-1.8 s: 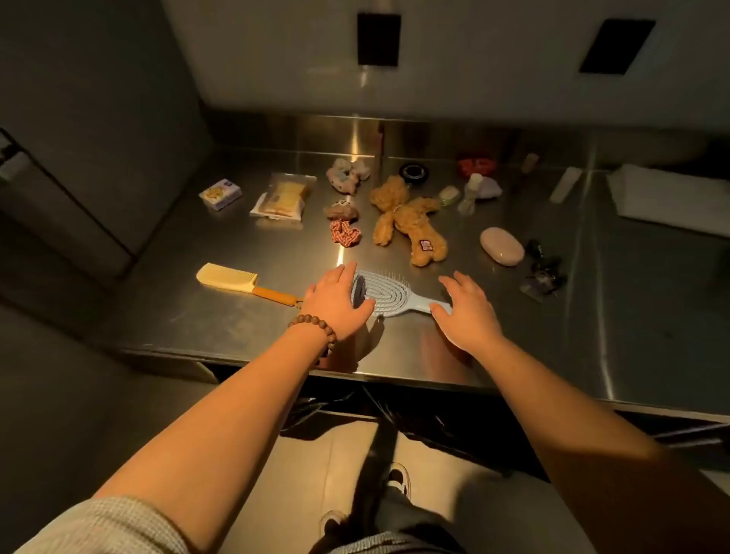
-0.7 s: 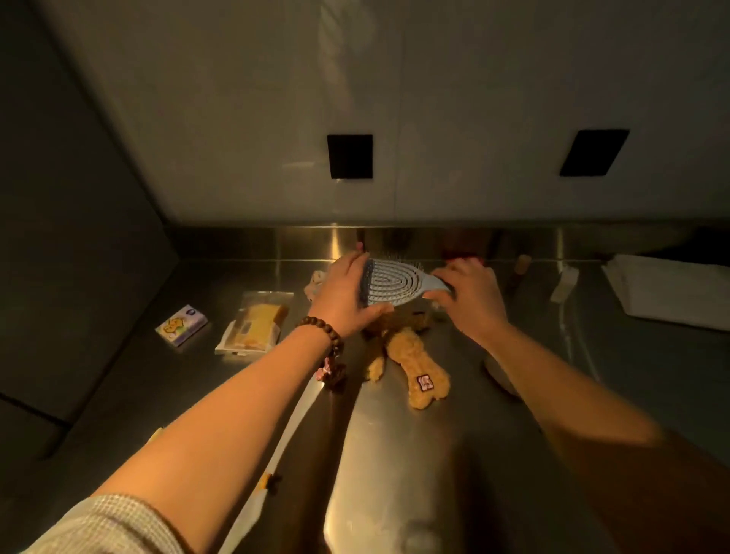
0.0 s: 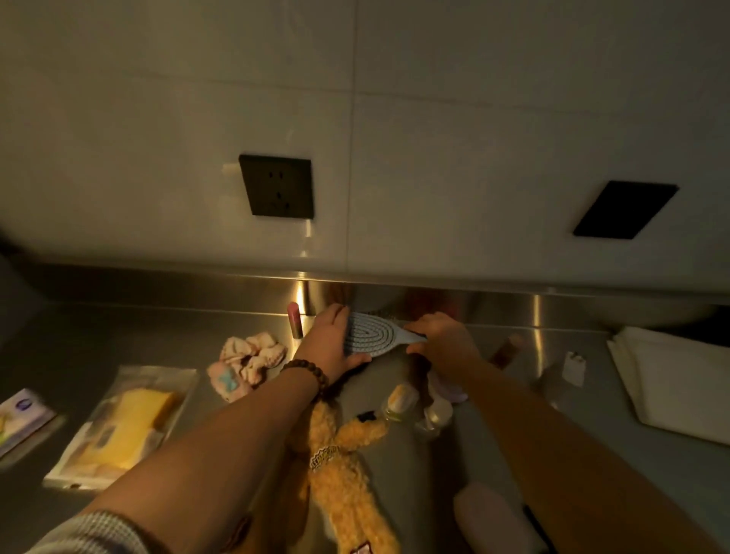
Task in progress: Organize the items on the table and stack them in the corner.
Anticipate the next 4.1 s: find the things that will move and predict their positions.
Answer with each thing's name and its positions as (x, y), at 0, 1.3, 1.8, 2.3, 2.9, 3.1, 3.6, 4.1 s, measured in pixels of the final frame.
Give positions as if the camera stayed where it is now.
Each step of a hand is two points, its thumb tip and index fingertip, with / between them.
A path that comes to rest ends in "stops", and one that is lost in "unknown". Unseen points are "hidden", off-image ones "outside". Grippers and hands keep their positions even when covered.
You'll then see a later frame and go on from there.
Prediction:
light blue hairbrush: (376, 335) hidden (345, 336) stops
brown teddy bear: (336, 474) (378, 350) (383, 377) stops
pink oval case: (490, 520) (490, 520) (490, 520) (470, 512) (399, 377) (431, 325) (411, 325) (421, 329)
brown hair accessory: hidden hidden hidden hidden (285, 397) (304, 363) hidden hidden
left hand: (369, 354)/(345, 302) (353, 371)/(336, 332) (342, 423)/(323, 356) (262, 520)/(223, 440) (285, 415)/(285, 371) (304, 377)/(303, 335) (347, 396)/(320, 329) (347, 408)/(325, 338)
right hand: (407, 347)/(402, 322) (397, 354)/(386, 325) (408, 422)/(433, 363) (453, 546)/(478, 483) (382, 413)/(399, 357) (419, 351)/(426, 320) (405, 351)/(402, 313) (429, 364)/(432, 320)

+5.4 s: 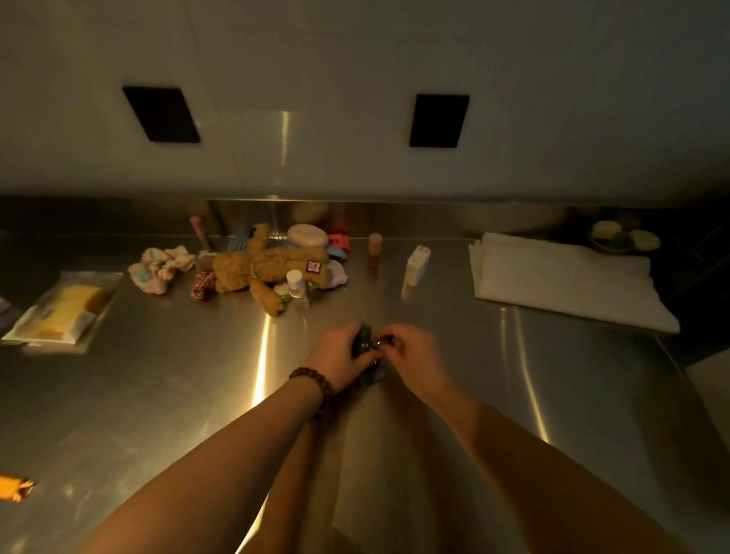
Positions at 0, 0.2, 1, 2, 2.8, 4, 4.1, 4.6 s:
bunch of keys: (371, 345) (361, 266) (288, 236) hidden hidden hidden hidden (296, 240)
yellow comb with orange handle: (11, 489) (11, 489) (11, 489) (11, 489) (38, 382) (126, 301) stops
packaged yellow bread: (66, 311) (66, 311) (66, 311) (66, 311) (71, 300) (160, 274) stops
purple and white tissue pack: outside outside outside outside outside outside outside (100, 269)
left hand: (380, 351)/(367, 337) (370, 274)/(357, 259) (287, 242)/(277, 219) (7, 429)/outside (11, 379)/outside (3, 324)/outside outside (104, 283)/(94, 254)
right hand: (383, 347)/(375, 337) (374, 274)/(366, 264) (306, 231)/(298, 210) (27, 391)/(16, 348) (62, 330)/(37, 309) (14, 318)/outside (5, 320)/outside (108, 273)/(103, 243)

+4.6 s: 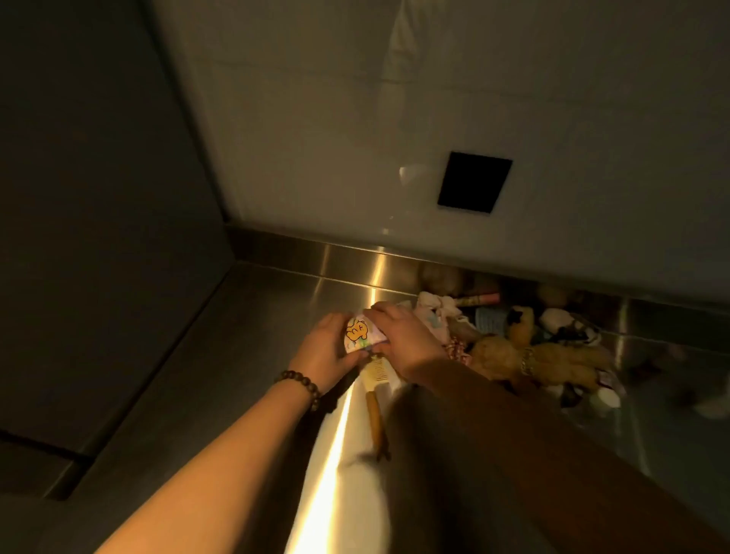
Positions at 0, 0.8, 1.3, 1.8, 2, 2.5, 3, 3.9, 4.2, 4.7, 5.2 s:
purple and white tissue pack: (363, 334) (487, 304) stops
small pink bottle: hidden (664, 361) (664, 361) (664, 361) (664, 361) (664, 361) (664, 361) (664, 361) (656, 356) (642, 313) (486, 415)
white charger block: (728, 393) (728, 393) (728, 393) (728, 393) (728, 393) (728, 393) (728, 393) (728, 393) (712, 386) (708, 339) (537, 412)
left hand: (368, 351)/(357, 316) (479, 320)/(465, 285) (519, 348)/(483, 298) (626, 529)/(566, 441) outside/(620, 539) outside outside (689, 382)/(671, 344) (663, 364)/(655, 347) (648, 320)/(637, 305) (493, 423)/(478, 403)
right hand: (370, 340)/(364, 304) (495, 322)/(499, 286) (539, 345)/(551, 299) (676, 539)/(709, 472) outside outside outside (707, 410)/(727, 353) (692, 399)/(703, 362) (672, 359)/(674, 313) (514, 436)/(497, 381)

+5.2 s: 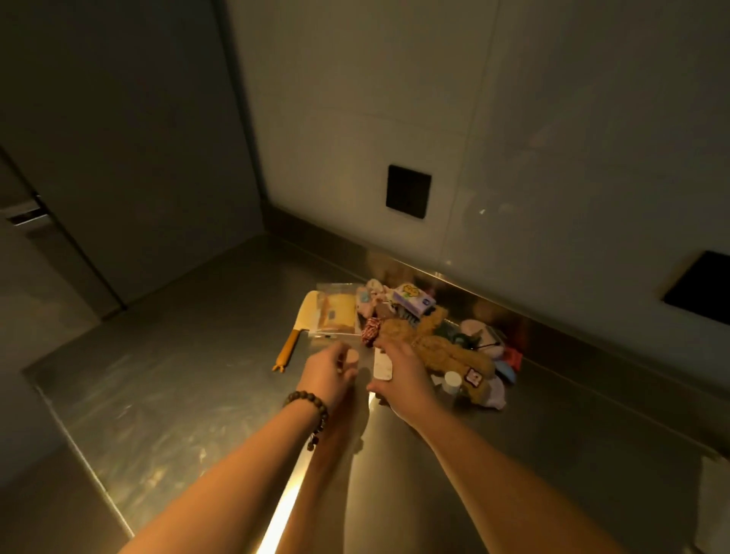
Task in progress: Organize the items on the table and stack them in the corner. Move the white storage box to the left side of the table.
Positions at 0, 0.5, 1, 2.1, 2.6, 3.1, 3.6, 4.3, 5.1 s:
small pink bottle: (351, 359) (356, 345) (357, 350) hidden (363, 333) stops
white charger block: (383, 364) (371, 355) (374, 357) hidden (376, 338) stops
left hand: (354, 366)/(352, 351) (357, 354)/(357, 332) (364, 383)/(351, 340) (412, 365)/(397, 321) outside/(669, 495) unknown
right hand: (366, 382)/(372, 339) (366, 367)/(371, 319) (374, 414)/(384, 360) (418, 389)/(433, 346) outside unknown

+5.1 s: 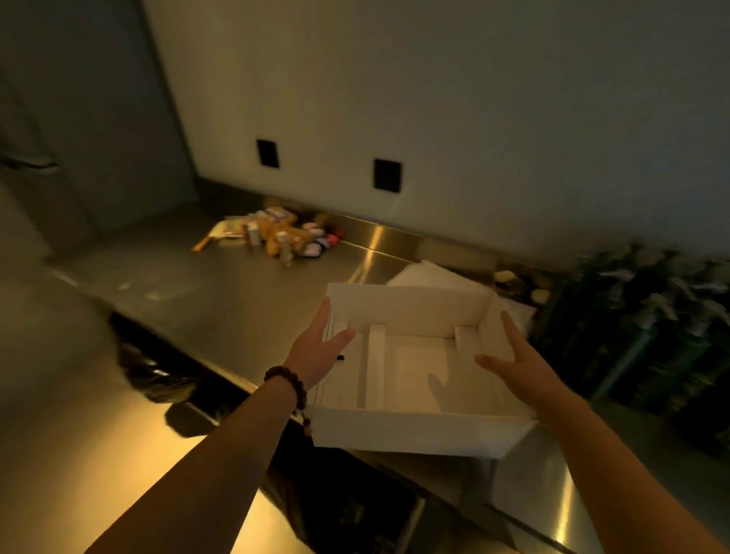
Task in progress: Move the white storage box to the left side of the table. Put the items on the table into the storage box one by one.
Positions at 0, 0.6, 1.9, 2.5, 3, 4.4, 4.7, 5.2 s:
small pink bottle: (249, 230) (249, 230) (249, 230) (249, 230) (249, 230) (244, 223) (200, 184) (84, 176)
white charger block: (253, 233) (253, 233) (253, 233) (253, 233) (253, 233) (253, 225) (221, 195) (127, 193)
white storage box: (417, 371) (156, 322) (111, 236) (112, 227) (101, 221) stops
left hand: (353, 323)/(326, 292) (49, 292)/(27, 275) (53, 216)/(36, 206) (65, 215)/(50, 202) (118, 190)/(111, 174) (245, 221)/(244, 217) (200, 182)/(198, 178) (85, 174)/(81, 169)
right hand: (468, 350)/(504, 305) (182, 291)/(208, 251) (133, 216)/(141, 193) (141, 210)/(144, 191) (158, 209)/(176, 196) (246, 222)/(255, 217) (217, 196)/(223, 189) (126, 194)/(126, 185)

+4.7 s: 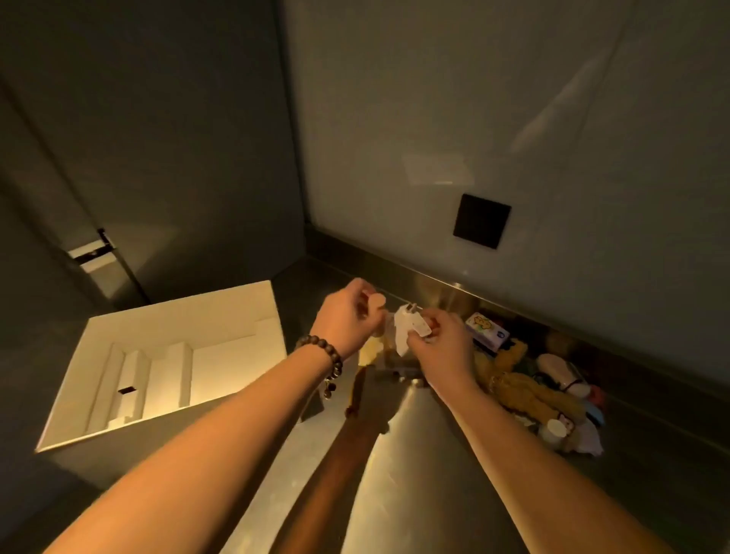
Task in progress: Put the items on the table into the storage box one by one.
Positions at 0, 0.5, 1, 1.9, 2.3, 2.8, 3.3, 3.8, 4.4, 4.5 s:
yellow comb with orange handle: (365, 361) (365, 361) (365, 361) (365, 361) (365, 361) (365, 361) (365, 361) (365, 361) (369, 345) (370, 346)
small pink bottle: (376, 304) (150, 291) (114, 303) (120, 315) (136, 328) (146, 352) stops
white charger block: (413, 326) (232, 310) (197, 343) hidden hidden hidden hidden (204, 353) stops
left hand: (384, 305)/(376, 294) (159, 293)/(150, 281) (119, 305)/(113, 290) (126, 317)/(122, 303) (106, 329)/(93, 294) (107, 346)/(88, 313) (122, 333)/(99, 296) (335, 319)/(323, 279) (373, 361)/(362, 351) (367, 356)/(357, 349)
right hand: (412, 331)/(416, 312) (230, 317)/(230, 294) (199, 343)/(190, 332) (94, 309)/(108, 301) (119, 322)/(123, 311) (133, 339)/(131, 344) (146, 324)/(149, 319) (366, 322)/(364, 313) (376, 342)/(397, 326) (372, 348)/(398, 327)

